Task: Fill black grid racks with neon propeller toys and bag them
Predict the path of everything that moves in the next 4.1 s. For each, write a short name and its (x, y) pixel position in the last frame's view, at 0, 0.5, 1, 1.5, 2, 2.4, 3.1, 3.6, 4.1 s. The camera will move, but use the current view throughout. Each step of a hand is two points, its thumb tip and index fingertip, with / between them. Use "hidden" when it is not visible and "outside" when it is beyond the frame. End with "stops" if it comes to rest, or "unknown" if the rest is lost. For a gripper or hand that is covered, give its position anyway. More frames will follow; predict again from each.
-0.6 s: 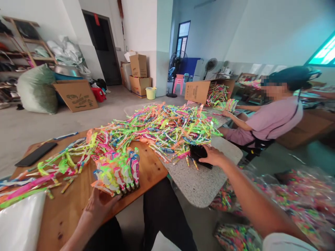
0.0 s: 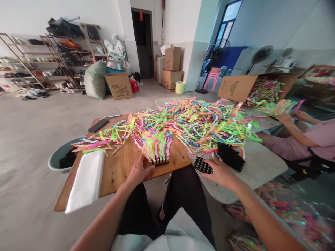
black grid rack: (203, 166) (207, 168) (211, 170) stops
clear plastic bag: hidden hidden (90, 175) (37, 184) (140, 175) (158, 187) (149, 178) (146, 175) (152, 165)
left hand: (153, 167)/(148, 157) (102, 184)/(84, 176) (90, 180)/(94, 180) outside (147, 208)/(151, 204) (136, 182)/(140, 176) (120, 182)/(120, 187) (114, 185)/(114, 186) (155, 200)/(150, 187)

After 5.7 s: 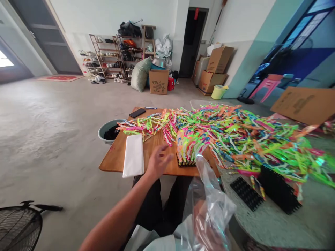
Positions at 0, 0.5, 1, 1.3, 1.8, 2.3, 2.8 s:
clear plastic bag: hidden (176, 212) (191, 210) (170, 181) (159, 176) (144, 160) (157, 154)
left hand: (172, 158)/(169, 149) (167, 177)/(180, 174) (167, 180)/(166, 187) (147, 176)/(140, 183) (152, 184)/(142, 190) (119, 159)/(111, 170) (142, 157)/(140, 162)

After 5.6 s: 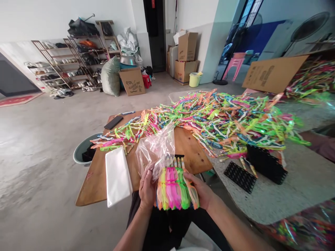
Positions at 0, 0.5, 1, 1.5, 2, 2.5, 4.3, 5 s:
black rack filled with neon propeller toys: (175, 185) (193, 197) (183, 204) (189, 204) (178, 187) (172, 191) (163, 175) (168, 154)
clear plastic bag: (156, 152) (154, 135) (185, 147) (173, 143) (150, 144) (150, 154) (160, 152) (168, 151)
left hand: (151, 172)/(156, 164) (145, 148)/(145, 151) (166, 156)/(167, 160) (163, 170)/(168, 166) (161, 191)/(168, 188) (151, 196)/(154, 199) unknown
right hand: (182, 174)/(175, 175) (205, 185)/(192, 186) (202, 195)/(185, 182) (200, 190)/(186, 176) (185, 176)/(179, 168) (174, 186)/(173, 170) (179, 173)/(175, 176) (177, 159)/(177, 165)

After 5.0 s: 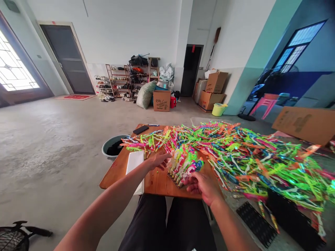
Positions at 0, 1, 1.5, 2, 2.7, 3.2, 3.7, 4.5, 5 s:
black rack filled with neon propeller toys: (184, 166) (183, 168) (197, 169) outside hidden hidden hidden hidden hidden
clear plastic bag: (183, 165) (183, 165) (198, 166) outside hidden hidden hidden hidden hidden
black grid rack: hidden hidden hidden hidden hidden hidden hidden (286, 188) (177, 178)
left hand: (172, 157)/(169, 159) (171, 143)/(170, 146) unknown
right hand: (190, 173)/(189, 179) (204, 159)/(205, 166) (226, 154)/(229, 167) outside unknown

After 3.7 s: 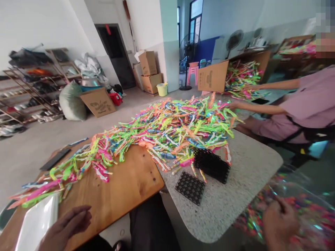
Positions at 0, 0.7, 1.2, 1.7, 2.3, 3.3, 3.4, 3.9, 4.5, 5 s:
black grid rack: hidden (192, 151) (109, 201) (109, 202) (109, 202) (109, 202) (109, 202) (109, 202) (113, 201) (113, 203)
pink propeller toy: hidden hidden (108, 174) (103, 170) (118, 169) (123, 178) (125, 180) (129, 167) (121, 167) (121, 173)
pink propeller toy: hidden hidden hidden (89, 191) (93, 177) (70, 192) (75, 187) (87, 185) (94, 178) (103, 178)
left hand: (95, 206)/(96, 204) (74, 224)/(86, 218) (102, 173)/(102, 176) (91, 184)/(92, 186) (93, 182)/(93, 183) (89, 200)/(100, 201) (88, 198)/(99, 198) (100, 198)/(101, 198) (106, 190)/(107, 191) (109, 194)/(109, 192)
right hand: (276, 193)/(275, 184) (196, 155)/(196, 148) (120, 185)/(127, 187) (115, 175)/(118, 175) (108, 185)/(114, 185) (99, 191)/(102, 190) (98, 194)/(102, 192) (116, 188)/(121, 190) (112, 187)/(118, 190) (113, 191)/(114, 194)

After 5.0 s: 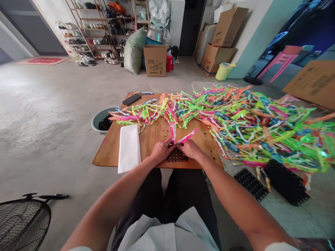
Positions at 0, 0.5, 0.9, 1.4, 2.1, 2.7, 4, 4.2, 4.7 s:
black grid rack: (177, 154) (177, 154) (176, 154) (176, 153) (175, 155) (175, 156) (169, 157) (170, 156) (169, 154)
pink propeller toy: (187, 137) (183, 139) (191, 134) (191, 130) (189, 134) (182, 132) (174, 139) (175, 137) (175, 134)
pink propeller toy: (173, 132) (172, 132) (172, 132) (173, 131) (174, 131) (175, 132) (168, 137) (170, 136) (170, 133)
left hand: (175, 146)/(174, 145) (174, 146)/(173, 144) (174, 147)/(173, 145) (173, 146)/(173, 145) (174, 146)/(173, 146) (175, 148)/(175, 147) (166, 125)/(163, 129) (159, 137)/(157, 141) (165, 142)/(164, 142)
right hand: (176, 146)/(176, 149) (175, 146)/(175, 147) (177, 145)/(174, 145) (178, 145)/(174, 145) (177, 146)/(173, 145) (176, 148)/(175, 145) (173, 150)/(170, 149) (173, 149)/(170, 147) (178, 137)/(175, 137)

